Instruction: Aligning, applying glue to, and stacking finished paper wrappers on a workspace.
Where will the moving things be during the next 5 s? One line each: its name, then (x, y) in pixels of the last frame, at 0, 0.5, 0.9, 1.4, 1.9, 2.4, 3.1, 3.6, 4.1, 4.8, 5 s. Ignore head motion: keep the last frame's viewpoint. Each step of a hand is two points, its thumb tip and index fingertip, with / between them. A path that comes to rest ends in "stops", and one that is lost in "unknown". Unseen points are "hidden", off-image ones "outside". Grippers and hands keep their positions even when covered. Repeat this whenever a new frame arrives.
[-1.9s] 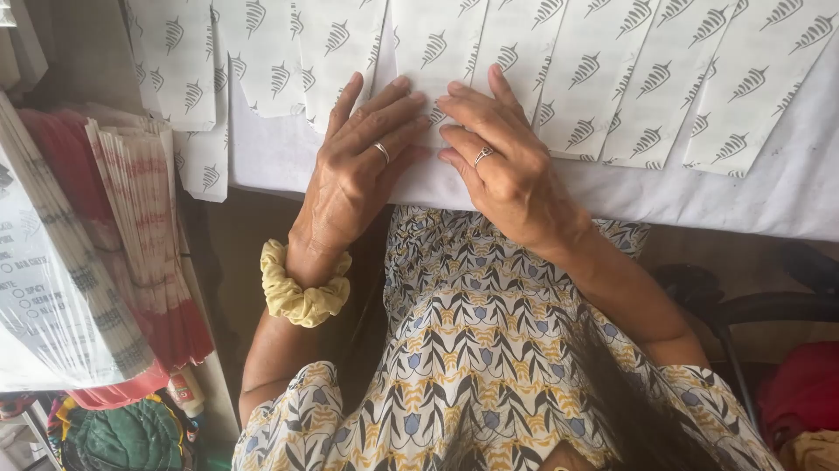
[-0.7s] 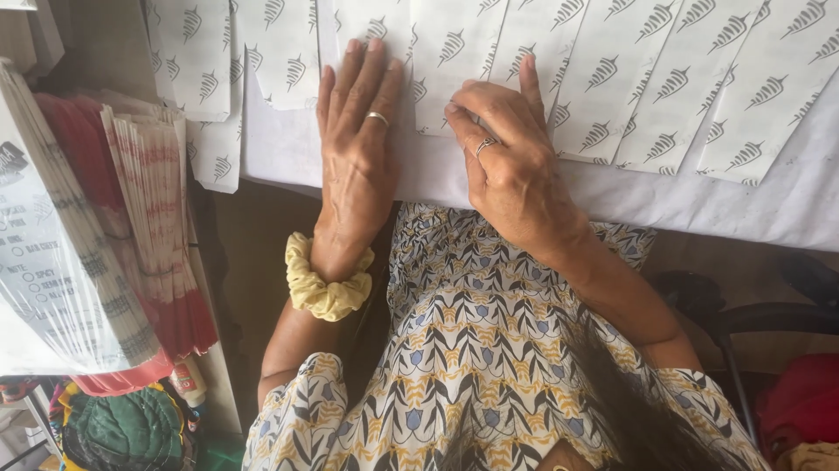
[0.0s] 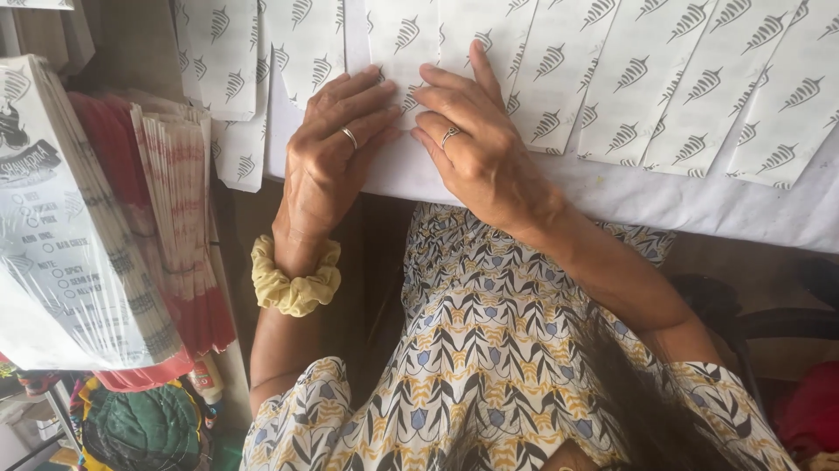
white printed paper wrapper: (404, 50) (405, 50) (404, 45) outside stops
white printed paper wrapper: (309, 44) (309, 44) (314, 19) (327, 43) (328, 40) (327, 42) (325, 30) (334, 10) outside stops
left hand: (397, 124)/(398, 108) (390, 105)/(395, 97) (316, 97)/(330, 54) (322, 109)/(323, 87) (328, 113)/(322, 88) (323, 112)/(323, 97) (316, 90)/(314, 87) (302, 87)/(323, 81) (530, 73)/(556, 70) (774, 149)/(772, 151) (778, 156)/(759, 158)
right hand: (407, 129)/(419, 121) (421, 108)/(416, 109) (429, 107)/(408, 107) (350, 134)/(352, 103) (343, 119)/(365, 116) (342, 103)/(366, 120) (356, 99)/(354, 101) (366, 93)/(360, 123) outside outside outside

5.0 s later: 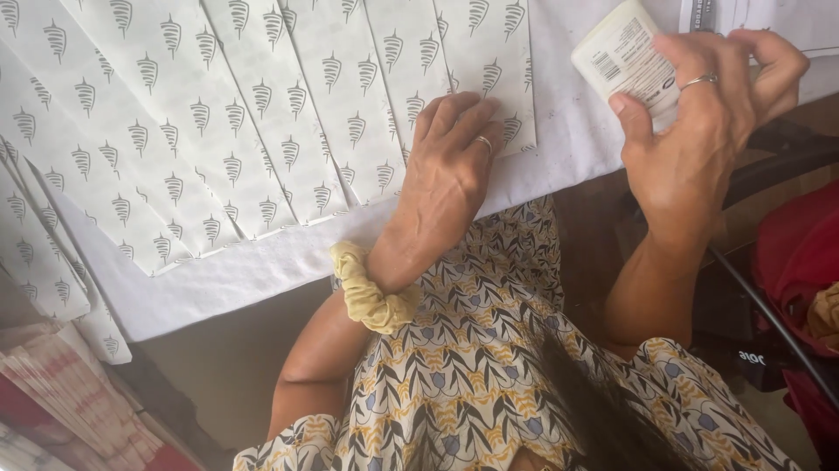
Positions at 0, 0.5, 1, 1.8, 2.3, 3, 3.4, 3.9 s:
white glue bottle with red tip: (632, 65) (681, 84) (604, 124) (655, 128) (593, 134) (567, 135) (498, 153) (544, 145)
left hand: (498, 131)/(490, 138) (500, 151)/(489, 137) (506, 162)/(493, 129) (505, 150)/(493, 121) (472, 140)/(492, 129) (427, 163)/(419, 163) (441, 191)/(425, 159) (422, 160)/(422, 153)
right hand: (599, 84)/(657, 44) (631, 120)/(718, 43) (567, 148)/(647, 99) (625, 138)/(707, 114) (576, 152)/(639, 119) (567, 157)/(620, 114) (493, 172)/(527, 130) (543, 166)/(591, 123)

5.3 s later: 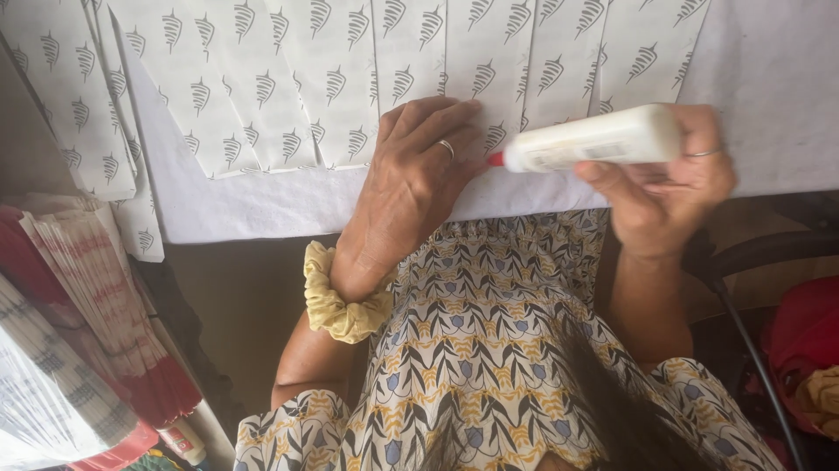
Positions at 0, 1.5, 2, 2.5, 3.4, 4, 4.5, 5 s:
white glue bottle with red tip: (593, 140) (514, 140) (544, 132) (508, 141) (395, 141) (417, 143) (468, 131) (321, 143)
left hand: (490, 156)/(477, 136) (402, 164)/(393, 141) (401, 154)/(393, 140) (383, 152)/(386, 142) (348, 185)/(329, 142) (338, 148)/(331, 142) (297, 140)/(302, 132) (278, 187)/(258, 148)
right hand: (593, 162)/(643, 123) (511, 163)/(557, 118) (542, 155)/(595, 109) (513, 163)/(551, 125) (398, 167)/(425, 117) (418, 166)/(456, 118) (466, 153)/(517, 114) (325, 170)/(344, 119)

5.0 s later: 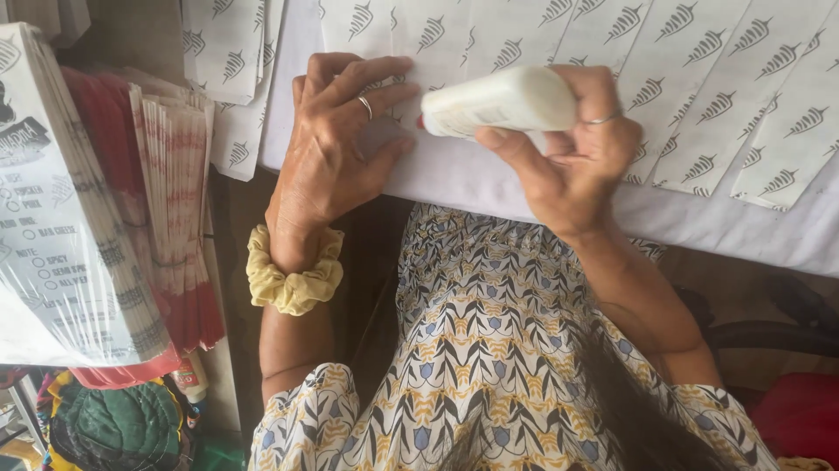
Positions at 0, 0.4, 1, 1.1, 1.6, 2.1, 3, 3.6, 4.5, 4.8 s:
white glue bottle with red tip: (498, 103) (549, 101) (519, 107) (555, 106) (449, 77) (437, 72) (522, 68) (737, 123) outside outside
left hand: (409, 138)/(416, 91) (423, 119)/(417, 94) (386, 101)/(413, 92) (388, 97)/(412, 94) (349, 109)/(342, 73) (347, 106)/(339, 72) (322, 81)/(348, 67) (454, 81)/(436, 28) (745, 219)/(755, 208) (749, 194)/(747, 201)
right hand: (488, 133)/(536, 86) (539, 125)/(595, 85) (513, 136)/(564, 90) (548, 128)/(606, 93) (437, 106)/(483, 56) (425, 103)/(467, 44) (529, 95)/(577, 51) unknown

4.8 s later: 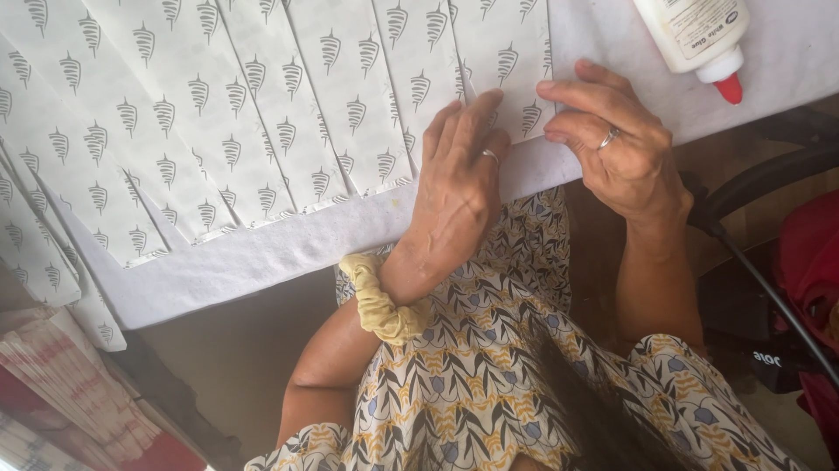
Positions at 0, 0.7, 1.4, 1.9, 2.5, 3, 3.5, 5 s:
left hand: (489, 143)/(499, 146) (490, 128)/(488, 142) (483, 134)/(494, 117) (517, 127)/(500, 106) (430, 169)/(449, 156) (426, 181)/(418, 170) (419, 169)/(418, 164) (412, 168)/(423, 153)
right hand: (545, 123)/(547, 127) (515, 120)/(554, 93) (546, 101)/(551, 94) (539, 102)/(549, 96) (516, 135)/(518, 118) (468, 161)/(468, 155) (472, 143)/(472, 152) (445, 145)/(457, 135)

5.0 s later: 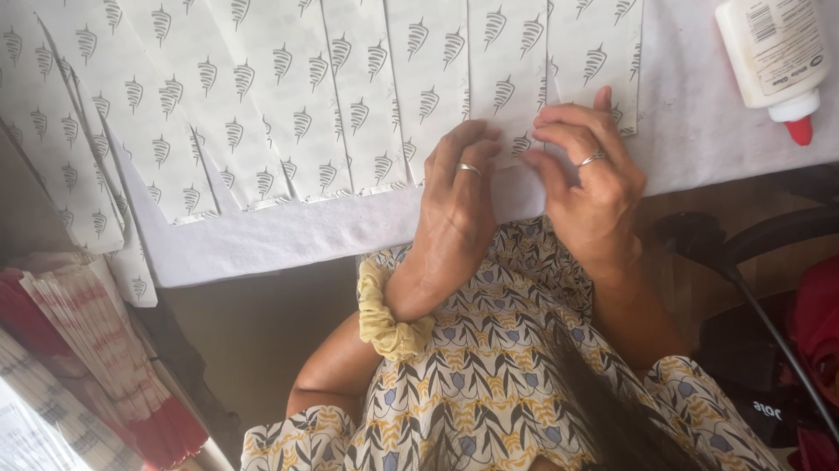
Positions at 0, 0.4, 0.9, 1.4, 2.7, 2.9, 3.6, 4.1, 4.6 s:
white printed paper wrapper: (427, 79) (427, 79) (437, 93) (439, 94) (433, 92) stops
white printed paper wrapper: (363, 94) (363, 94) (363, 94) (363, 94) (363, 94) (363, 94) (366, 108) stops
left hand: (483, 162)/(497, 148) (418, 181)/(426, 166) (425, 183)/(425, 152) (403, 181)/(420, 139) (422, 167)/(426, 153) (409, 191)/(432, 153) (363, 195)/(351, 182) (351, 185)/(353, 185) (349, 179)/(330, 173)
right hand: (517, 143)/(535, 134) (517, 152)/(515, 131) (461, 174)/(466, 157) (472, 153)/(476, 161) (463, 146)/(465, 143) (472, 142)/(462, 140) (391, 187)/(393, 178) (395, 168)/(401, 175) (374, 162)/(385, 153)

